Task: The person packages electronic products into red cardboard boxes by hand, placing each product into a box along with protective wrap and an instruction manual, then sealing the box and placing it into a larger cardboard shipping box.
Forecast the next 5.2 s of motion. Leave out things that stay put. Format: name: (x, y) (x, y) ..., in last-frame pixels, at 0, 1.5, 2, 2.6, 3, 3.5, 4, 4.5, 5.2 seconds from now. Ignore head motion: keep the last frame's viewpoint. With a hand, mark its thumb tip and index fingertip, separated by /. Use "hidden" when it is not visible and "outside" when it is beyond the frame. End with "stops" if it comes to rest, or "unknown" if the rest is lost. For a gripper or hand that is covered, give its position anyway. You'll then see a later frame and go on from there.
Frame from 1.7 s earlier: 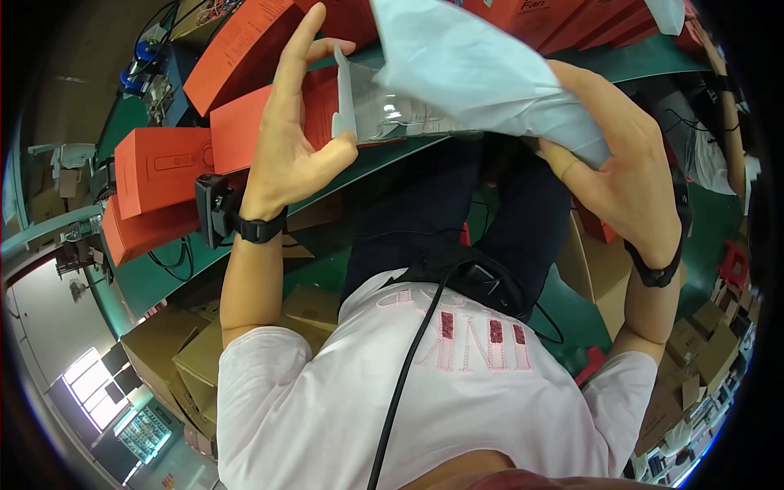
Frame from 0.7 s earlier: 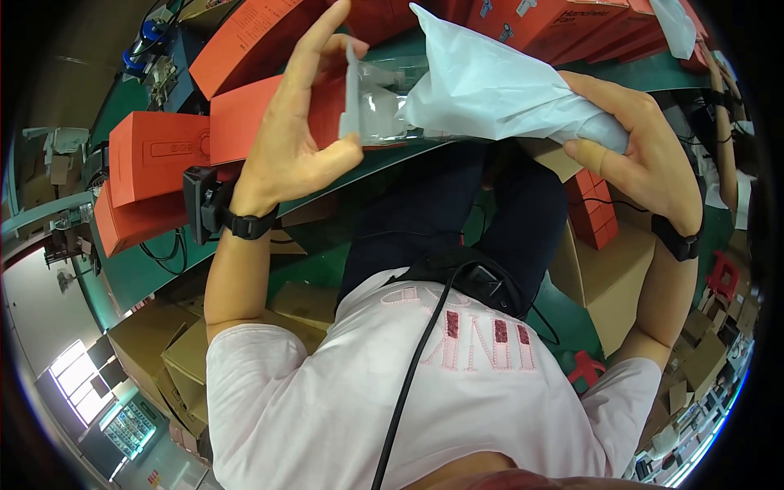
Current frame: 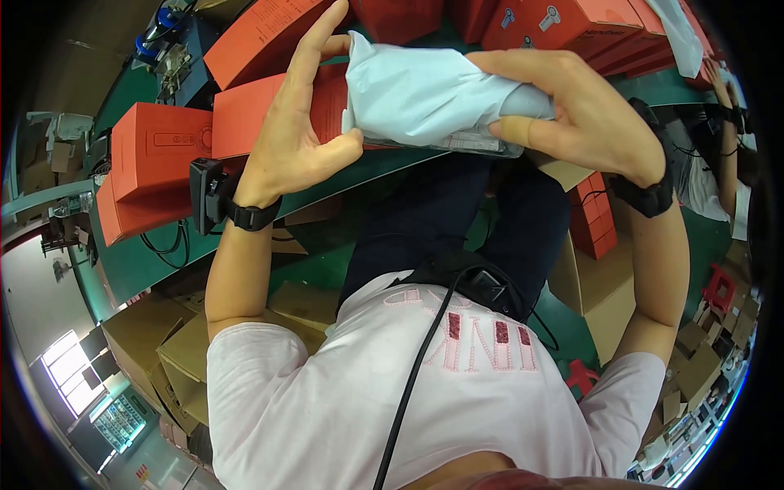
red cardboard fan box: (270, 113) (301, 105) (291, 107) (346, 109) (400, 135) (386, 115) (388, 119) (403, 124) (423, 137)
handheld fan in white wrap: (441, 98) (432, 95) (422, 85) outside outside outside outside outside outside
clear plastic tray: (459, 142) (437, 113) (429, 106) outside outside outside outside outside outside
instruction manual in clear bag: hidden hidden hidden hidden (407, 18) (498, 151) (562, 68) (651, 36) (498, 84)
left hand: (350, 134)/(338, 5) (398, 138)/(422, 84) (394, 133)/(413, 49) (372, 60)/outside (241, 62)/outside (269, 42)/outside (299, 61)/outside (295, 87)/outside (381, 114)/outside
right hand: (503, 123)/(468, 62) (449, 143)/(462, 100) (436, 133)/(450, 84) outside (480, 58)/outside (534, 162)/(525, 142) (588, 69)/outside unknown

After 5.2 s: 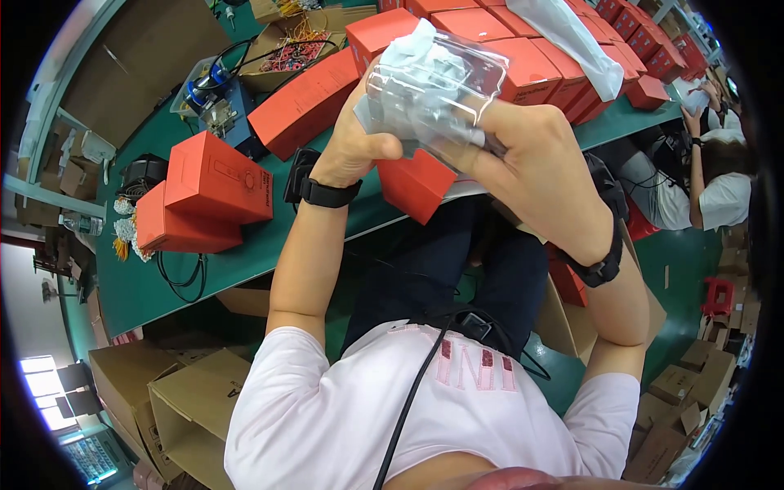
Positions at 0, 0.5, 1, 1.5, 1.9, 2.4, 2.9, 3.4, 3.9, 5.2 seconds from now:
red cardboard fan box: (416, 178) (424, 169) (428, 169) (432, 165) (423, 161) (428, 155) (420, 139) (433, 135) (424, 135) (444, 101)
handheld fan in white wrap: (416, 67) (413, 65) (423, 82) (415, 121) (414, 141) hidden hidden hidden hidden hidden
clear plastic tray: (435, 83) (437, 81) (442, 91) (438, 132) (428, 144) (434, 112) hidden hidden hidden hidden
left hand: (397, 149)/(404, 53) (418, 148)/(406, 50) (421, 138)/(402, 31) (425, 135)/(394, 63) (398, 192)/(400, 97) (408, 121)/(415, 80) (444, 178)/(405, 103) (446, 175)/(421, 102) (440, 185)/(401, 111) (357, 197)/(370, 179)
right hand: (457, 158)/(459, 134) (488, 137)/(486, 128) (464, 198)/(477, 151) (471, 176)/(491, 138) (465, 173)/(478, 161) (458, 137)/(484, 93) (429, 110)/(428, 83) (451, 109)/(439, 78) (428, 115)/(420, 79) (438, 105)/(474, 38)

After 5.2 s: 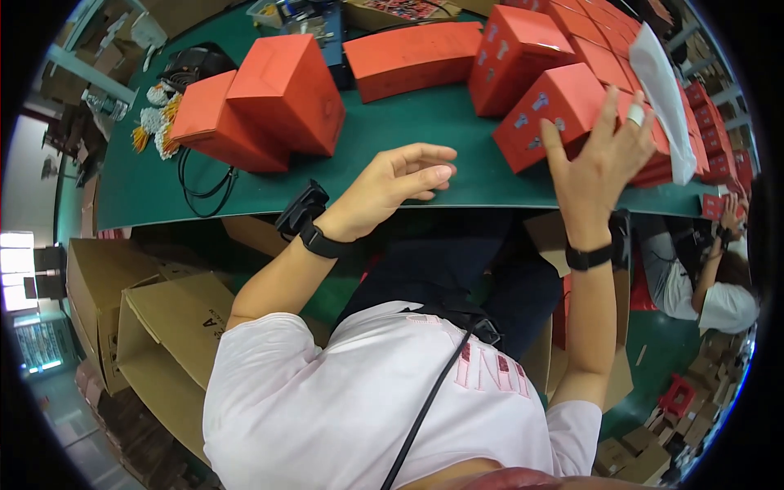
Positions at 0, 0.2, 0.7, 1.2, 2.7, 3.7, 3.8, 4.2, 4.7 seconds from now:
red cardboard fan box: (413, 59) (413, 59) (416, 53) outside (474, 190) (383, 124) (378, 131) (388, 139) (388, 139)
handheld fan in white wrap: (664, 100) (664, 100) (664, 100) (664, 100) (664, 100) (664, 100) (664, 100) (645, 85) (613, 158)
clear plastic tray: hidden hidden hidden hidden (505, 245) (489, 167) (519, 182) (519, 182) hidden
left hand: (443, 170)/(452, 156) (417, 164)/(422, 141) (433, 77)/(411, 29) outside (434, 225)/(503, 159) (440, 158)/(477, 96) (432, 167)/(461, 100) (509, 223)/(537, 165) (599, 102)/(608, 107)
right hand: (549, 118)/(612, 81) (479, 131)/(528, 42) (546, 202)/(609, 145) (568, 232)/(623, 191) (514, 246)/(512, 218) (518, 192)/(513, 173) (553, 205)/(556, 189) (645, 115)/(661, 118) (634, 222)/(668, 181)

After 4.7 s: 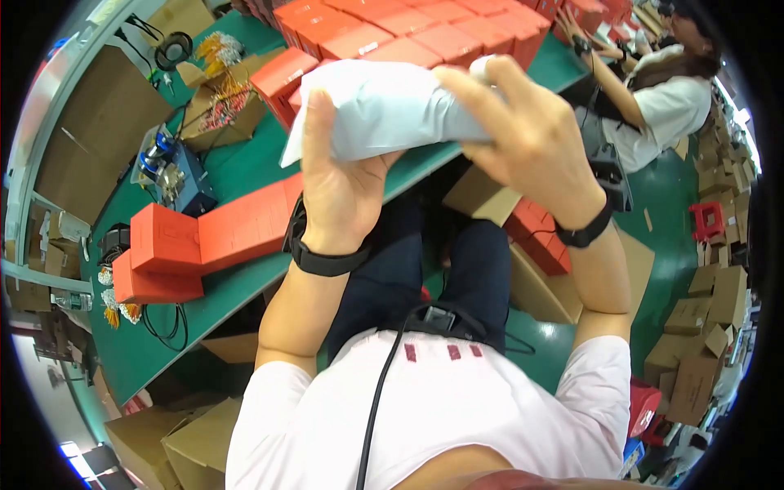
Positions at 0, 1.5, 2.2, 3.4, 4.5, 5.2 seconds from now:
handheld fan in white wrap: (386, 108) (416, 185) (391, 183) (352, 189) (379, 161) (407, 197)
left hand: (308, 91)/(361, 71) (334, 161)/(343, 147) (311, 141)/(344, 122) (286, 166)/(309, 143) (420, 193)/(413, 182) (427, 187)/(436, 177)
right hand: (472, 134)/(445, 73) (502, 203)/(492, 203) (434, 250)/(432, 196) (397, 236)/(386, 204) (448, 184)/(412, 183) (493, 230)/(506, 191)

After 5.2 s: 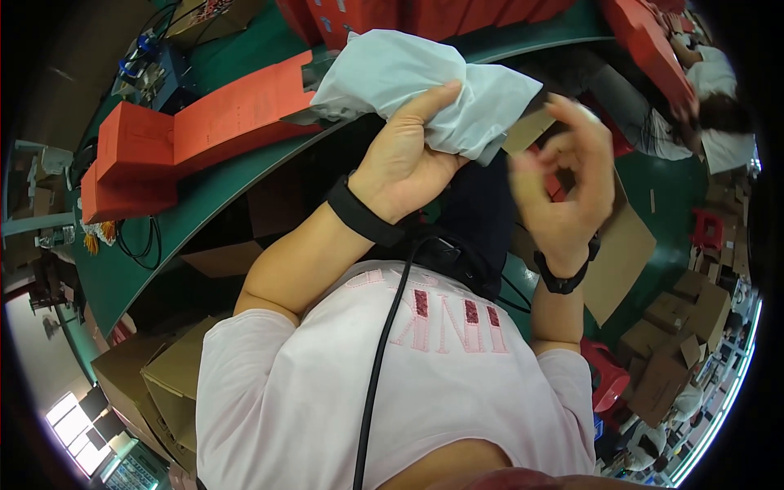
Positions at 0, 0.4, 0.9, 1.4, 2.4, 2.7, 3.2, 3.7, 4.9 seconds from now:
red cardboard fan box: (243, 115) (243, 115) (243, 115) (218, 111) (206, 114) (203, 114) (204, 113) (205, 109) (210, 106)
handheld fan in white wrap: (423, 92) (452, 124) (442, 98) (366, 105) (352, 72) (320, 86) (347, 71) (335, 79) (322, 80)
left hand: (451, 80)/(461, 76) (422, 71)/(455, 81) (507, 135)/(487, 115) (300, 123)/(287, 45) (260, 131)/(255, 59) (262, 130)/(257, 56) (271, 122)/(260, 40) (281, 117)/(266, 36) (290, 118)/(294, 48)
right hand: (526, 145)/(552, 101) (518, 172)/(532, 161) (490, 189)/(495, 135) (436, 146)/(408, 77) (413, 106)/(388, 51) (386, 104)/(336, 59) (421, 85)/(363, 40) (412, 82)/(351, 46) (369, 64)/(365, 35)

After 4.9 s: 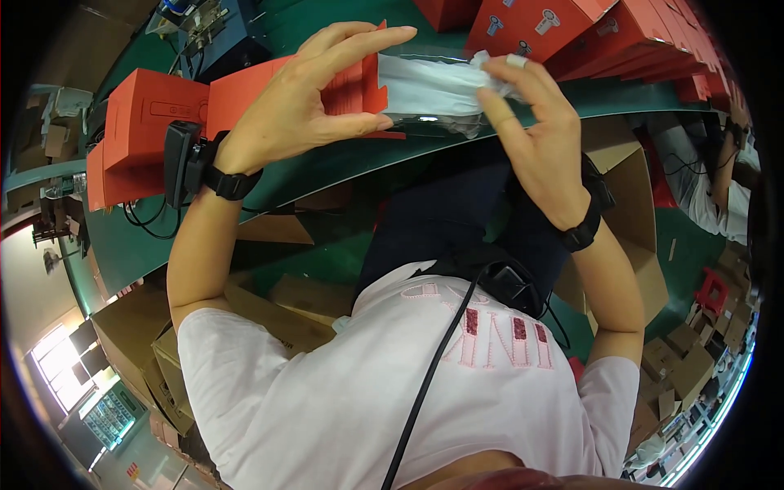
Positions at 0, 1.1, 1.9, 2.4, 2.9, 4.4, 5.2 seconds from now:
red cardboard fan box: (282, 98) (294, 88) (399, 133) (436, 147) (445, 144) (423, 166) (454, 161)
handheld fan in white wrap: (431, 88) (420, 83) outside hidden hidden (401, 87) (452, 57)
clear plastic tray: (435, 116) (419, 105) outside outside hidden (420, 95) (481, 69)
left hand: (380, 125)/(407, 37) (389, 121)/(425, 81) (394, 68)/outside (371, 10)/outside outside (343, 72)/outside (442, 129)/outside
right hand: (496, 91)/(498, 51) (443, 75)/(433, 78) outside outside (436, 51)/outside (519, 221)/(520, 125) (596, 84)/(537, 41)

